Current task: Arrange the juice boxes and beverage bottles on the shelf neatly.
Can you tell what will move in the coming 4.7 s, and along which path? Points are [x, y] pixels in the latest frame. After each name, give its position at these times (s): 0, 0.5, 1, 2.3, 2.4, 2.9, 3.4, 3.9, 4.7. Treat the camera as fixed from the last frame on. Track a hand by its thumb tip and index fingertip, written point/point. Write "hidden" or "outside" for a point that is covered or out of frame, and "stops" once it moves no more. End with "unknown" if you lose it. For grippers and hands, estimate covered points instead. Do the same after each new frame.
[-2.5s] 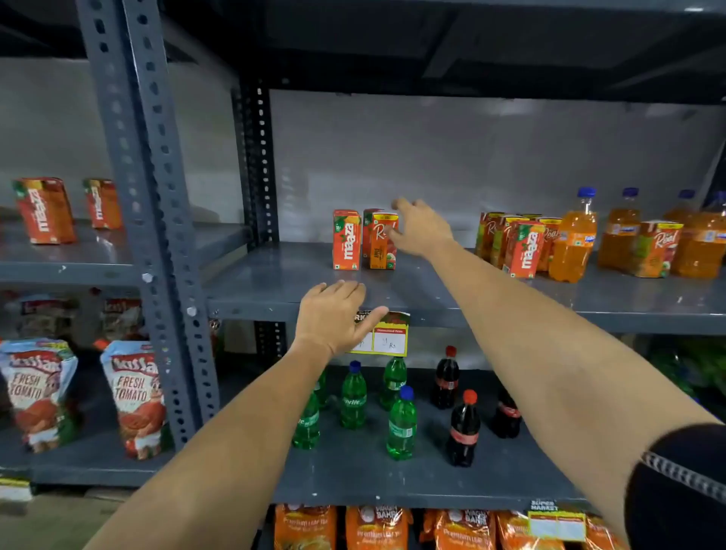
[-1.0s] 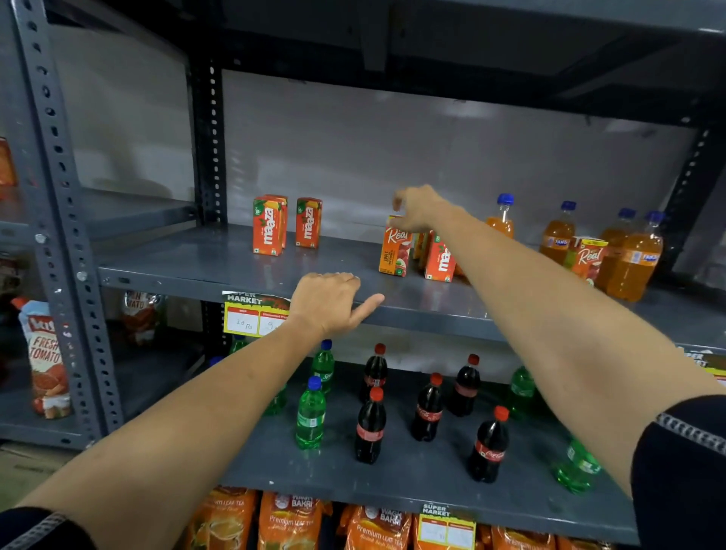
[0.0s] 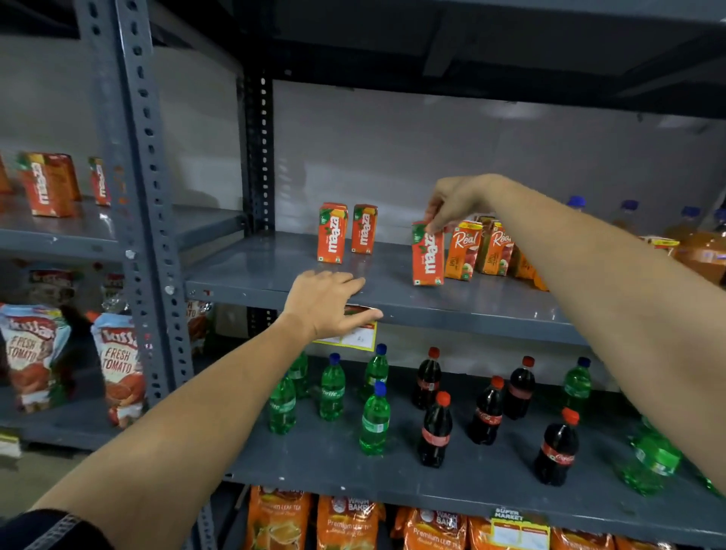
red Maaza juice box: [428, 254] [369, 237] stops
orange Real juice box: [660, 246] [660, 246] [660, 246] [660, 246] [660, 246] [668, 272] [616, 273] [546, 257] [543, 254]
orange Fanta bottle: [573, 221] [573, 221] [573, 221] [614, 254] stops
left hand: [382, 309]/[360, 281] [379, 308]/[357, 283] [393, 314]/[381, 277] [663, 343]/[607, 305] [663, 342]/[609, 303] [640, 337]/[561, 303] [598, 333]/[522, 298] [594, 331]/[516, 302] [398, 283]/[370, 287]
right hand: [427, 229]/[428, 222] [371, 218]/[376, 209] [468, 198]/[471, 192] [641, 213]/[628, 198] [649, 214]/[637, 194] [681, 254]/[651, 238] [622, 250]/[598, 236] [555, 241]/[537, 226] [432, 214]/[439, 212]

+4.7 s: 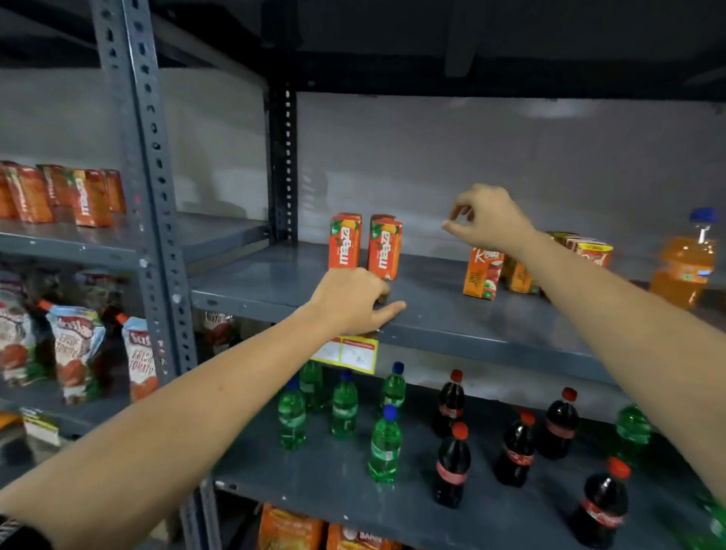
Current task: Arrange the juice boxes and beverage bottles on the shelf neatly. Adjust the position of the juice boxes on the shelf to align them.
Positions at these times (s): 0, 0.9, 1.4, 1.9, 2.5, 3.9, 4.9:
orange Real juice box: [483, 272] [483, 272] [483, 272] [483, 272] [483, 272] [520, 269] [540, 275]
orange Real juice box: [591, 259] [591, 259] [591, 259] [591, 259] [591, 259] [580, 276] [581, 279]
left hand: [402, 300]/[374, 303] [346, 251]/[340, 236] [345, 251]/[340, 235] [345, 253]/[342, 241] [372, 262]/[343, 259] [530, 276]/[504, 248] [550, 280]/[522, 252]
right hand: [445, 225]/[455, 223] [380, 259]/[392, 241] [376, 261]/[386, 243] [372, 259]/[387, 244] [433, 280]/[442, 282] [587, 280]/[588, 266] [591, 280]/[591, 263]

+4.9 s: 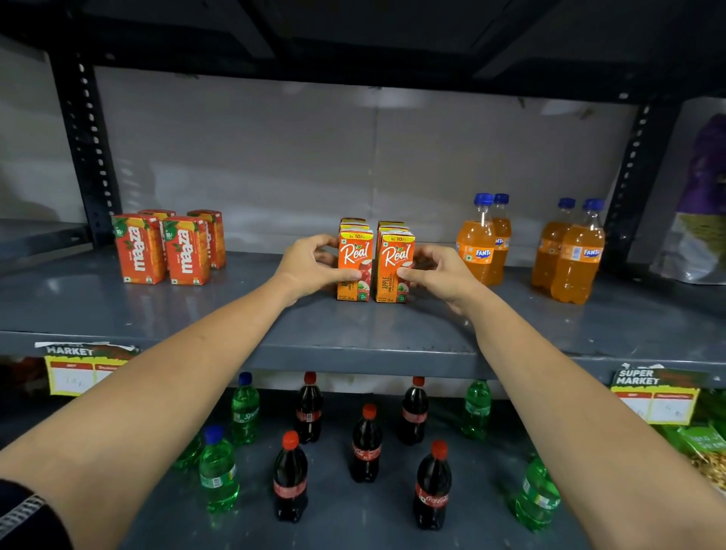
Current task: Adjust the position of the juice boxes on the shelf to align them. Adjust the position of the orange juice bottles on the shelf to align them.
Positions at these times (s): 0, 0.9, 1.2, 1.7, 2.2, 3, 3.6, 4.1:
orange Fanta bottle: [475, 246] [475, 246] [475, 246] [475, 246] [491, 255] [511, 253] [506, 253] [505, 253]
left hand: [359, 272]/[340, 244] [347, 275]/[320, 251] [367, 271]/[345, 247] [501, 271]/[452, 224] [523, 266]/[482, 234] [543, 265]/[501, 232] [533, 267]/[497, 238] [532, 266]/[496, 246]
right hand: [398, 268]/[405, 252] [413, 266]/[429, 266] [468, 273]/[478, 276] [571, 269]/[616, 230] [580, 263]/[577, 243] [572, 264]/[576, 240] [568, 273]/[567, 248] [571, 264]/[567, 249]

